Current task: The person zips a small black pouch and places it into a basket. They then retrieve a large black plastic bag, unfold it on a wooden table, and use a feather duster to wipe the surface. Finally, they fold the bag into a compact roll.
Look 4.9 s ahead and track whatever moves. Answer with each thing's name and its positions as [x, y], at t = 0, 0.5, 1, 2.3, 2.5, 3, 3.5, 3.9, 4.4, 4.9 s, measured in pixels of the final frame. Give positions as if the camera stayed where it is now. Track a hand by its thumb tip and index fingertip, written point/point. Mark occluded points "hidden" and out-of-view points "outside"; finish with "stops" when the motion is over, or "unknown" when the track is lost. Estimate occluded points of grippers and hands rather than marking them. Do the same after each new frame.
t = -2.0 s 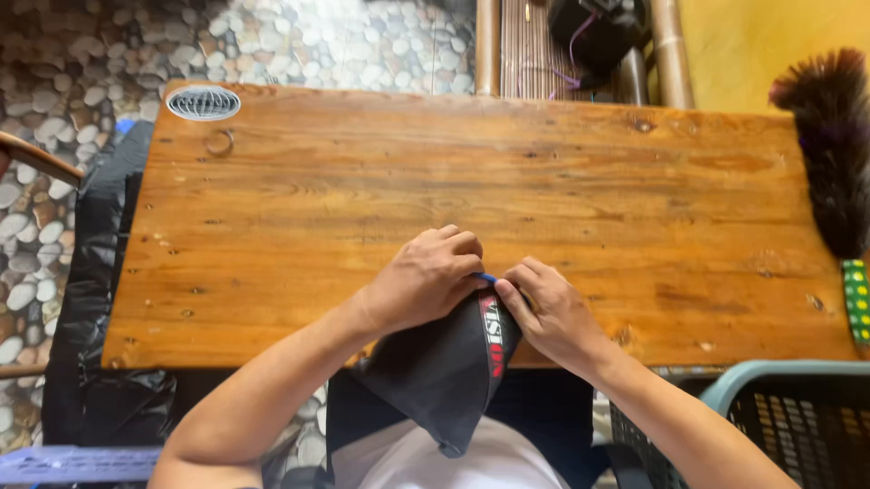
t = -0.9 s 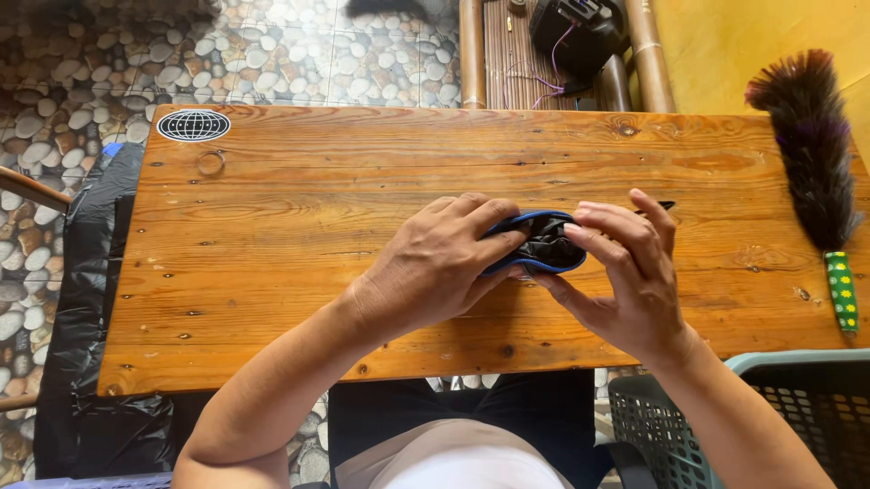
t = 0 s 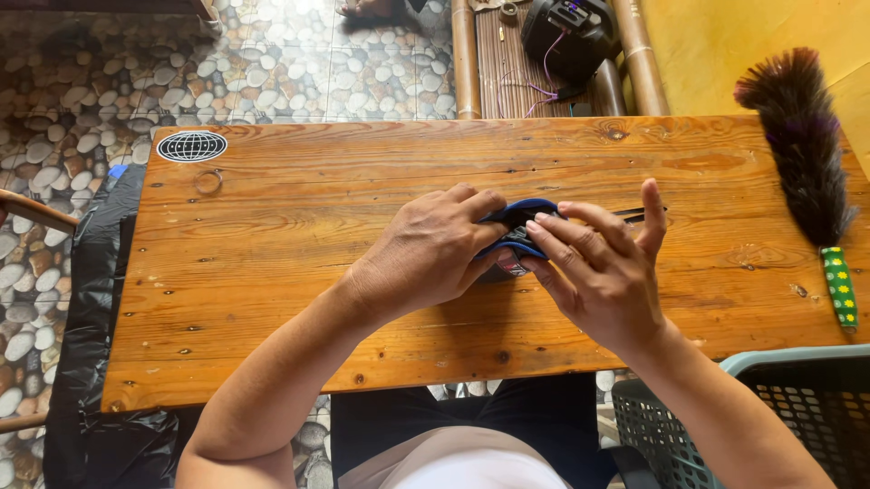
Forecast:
small black pouch with blue zipper: [514, 244] [512, 242] [502, 248] [506, 254] [504, 254] [501, 248] [490, 250] stops
left hand: [513, 251]/[499, 238] [520, 259]/[508, 228] [499, 246]/[482, 237] [504, 236]/[480, 230] [504, 240]/[480, 233] [494, 229]/[495, 195] [492, 224]/[501, 179] [493, 221]/[498, 201] [490, 227]/[484, 218] [489, 222]/[483, 219]
right hand: [523, 253]/[528, 232] [525, 250]/[520, 232] [528, 253]/[525, 237] [535, 241]/[552, 223] [524, 243]/[527, 199] [524, 221]/[529, 213] [513, 219]/[514, 205] [514, 212]/[515, 205] [508, 218]/[513, 205] [502, 225]/[516, 213]

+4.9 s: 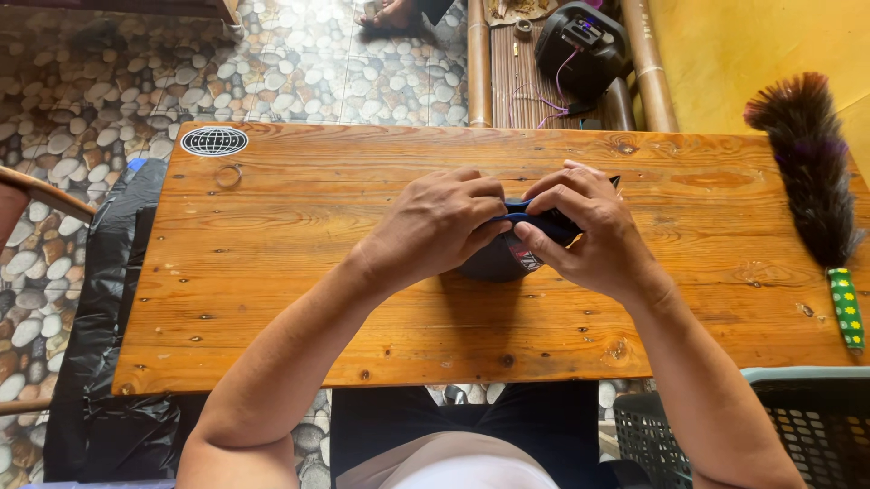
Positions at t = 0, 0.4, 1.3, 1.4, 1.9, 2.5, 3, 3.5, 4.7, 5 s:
left hand: [503, 224]/[497, 221] [503, 222]/[494, 220] [512, 223]/[500, 225] [509, 225]/[501, 226] [506, 231]/[499, 231] [488, 223]/[503, 192] [480, 229]/[479, 178] [482, 220]/[477, 188] [483, 222]/[477, 187] [486, 220]/[489, 178]
right hand: [516, 228]/[530, 217] [524, 227]/[533, 220] [540, 235]/[551, 231] [536, 236]/[548, 234] [518, 228]/[521, 218] [517, 228]/[519, 213] [509, 218]/[514, 213] [507, 218]/[511, 210] stops

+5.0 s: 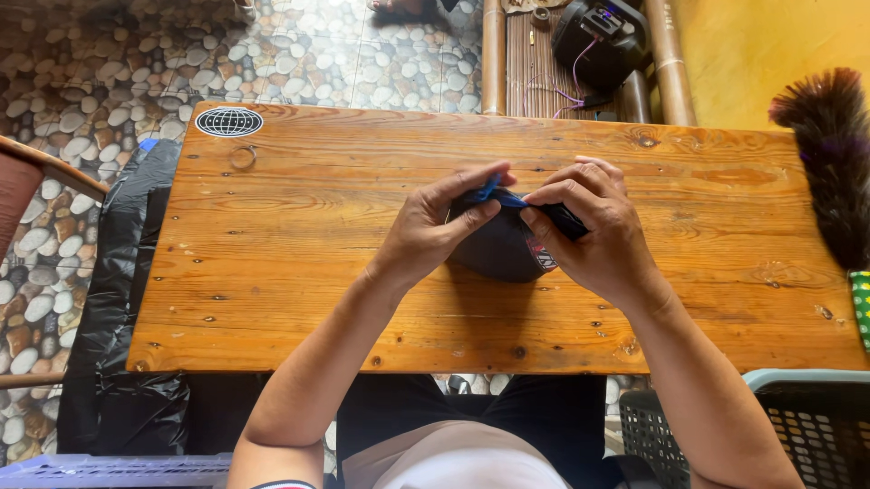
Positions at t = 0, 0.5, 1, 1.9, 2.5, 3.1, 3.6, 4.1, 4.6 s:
small black pouch with blue zipper: [503, 244] [485, 243] [479, 246] [504, 237] [520, 239] [515, 243] [522, 245] [544, 248] [544, 249]
left hand: [507, 208]/[512, 165] [491, 215]/[506, 175] [494, 216]/[498, 149] [499, 225]/[515, 175] [523, 234]/[527, 205] [528, 233]/[509, 212] [535, 224]/[513, 211] [539, 236]/[531, 225] [540, 237]/[534, 221]
right hand: [524, 209]/[528, 202] [478, 200]/[506, 194] [488, 204]/[505, 203] [543, 227]/[538, 205] [549, 235]/[552, 202] [544, 228]/[552, 190] [550, 226]/[547, 208] [571, 226]/[574, 213] [562, 231]/[563, 207]

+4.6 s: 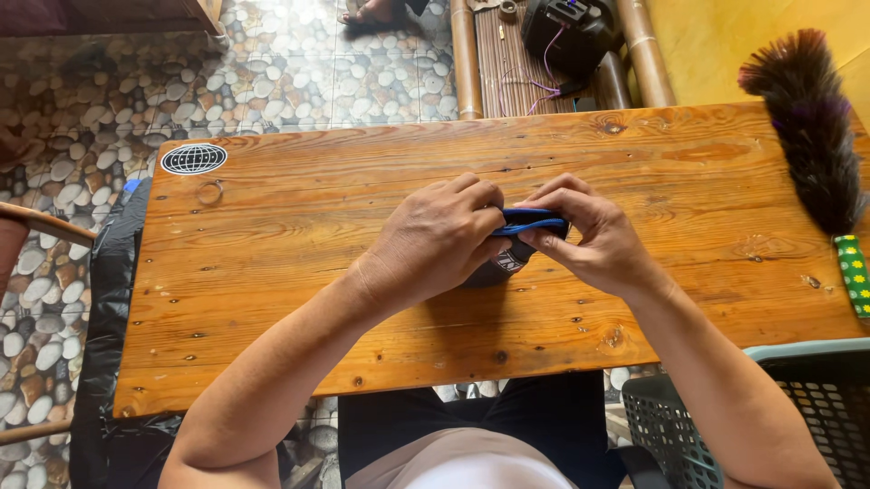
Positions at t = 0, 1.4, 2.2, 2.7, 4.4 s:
small black pouch with blue zipper: [503, 258] [477, 254] [475, 253] [478, 266] [494, 212]
left hand: [497, 247]/[488, 232] [467, 223]/[474, 211] [450, 211]/[456, 208] [502, 202]/[500, 215] [450, 184]/[424, 161]
right hand: [521, 237]/[519, 212] [512, 223]/[512, 207] [511, 218]/[511, 203] [512, 223]/[516, 207] [683, 180]/[710, 150]

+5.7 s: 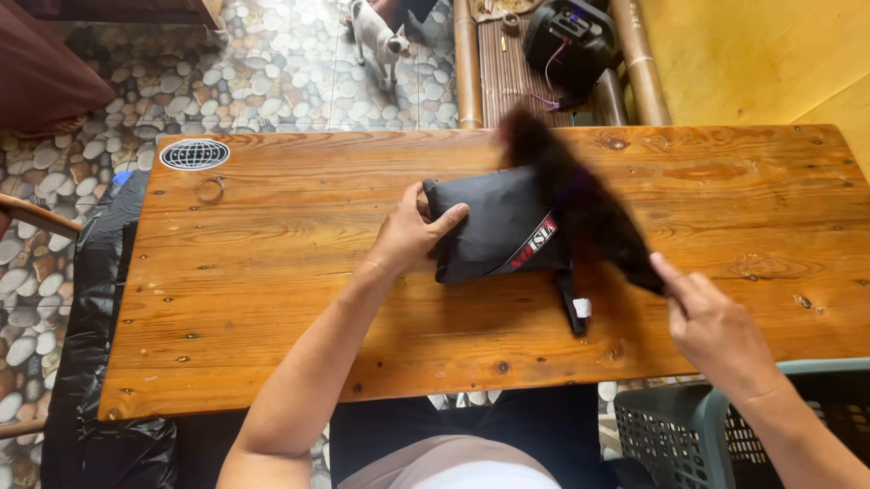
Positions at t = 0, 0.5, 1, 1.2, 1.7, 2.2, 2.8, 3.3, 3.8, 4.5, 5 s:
small black pouch with blue zipper: [495, 225] [513, 218] [482, 230] [483, 236] [497, 218] [458, 195] [479, 212] [470, 214] [488, 213] [479, 214] [477, 215]
feather duster with green handle: [601, 224] [676, 187] [641, 230] [571, 229] [805, 167] [762, 145] stops
left hand: [465, 211]/[425, 187] [470, 240]/[467, 192] [418, 250]/[449, 255] [411, 266]/[447, 252] [447, 253]/[454, 213] [423, 163]/[418, 163] [442, 181]/[427, 181] [421, 165]/[417, 181] [477, 209]/[434, 159] [431, 175]/[438, 185] [441, 174]/[436, 190]
right hand: [674, 304]/[654, 256] [758, 311]/[740, 260] [702, 318]/[680, 294] [670, 303]/[649, 262] [791, 240]/[814, 217] [504, 175]/[495, 164] [539, 162]/[521, 165] [511, 164]/[512, 176] [515, 165]/[533, 166] [507, 171]/[559, 134] [525, 162]/[520, 184]

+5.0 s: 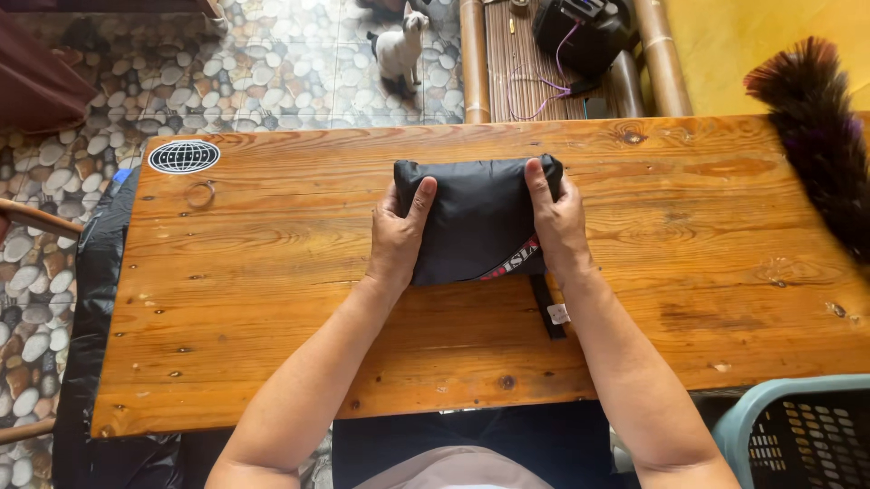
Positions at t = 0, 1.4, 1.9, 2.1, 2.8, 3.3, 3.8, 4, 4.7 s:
small black pouch with blue zipper: [476, 221] [464, 196] [468, 235] [461, 202] [484, 221] [664, 345] outside [813, 479] [790, 436]
left hand: [436, 179]/[431, 195] [402, 172]/[402, 179] [433, 206]/[438, 207] [422, 188]/[428, 179] [455, 203]/[447, 204] [648, 312]/[623, 296] outside/[821, 467] outside/[800, 486] outside
right hand: [527, 164]/[523, 187] [535, 182]/[523, 172] [565, 175]/[517, 187] [629, 159]/[530, 159] [539, 184]/[571, 167] [731, 341]/[713, 295] outside [865, 476]/outside [750, 437]/[819, 450]

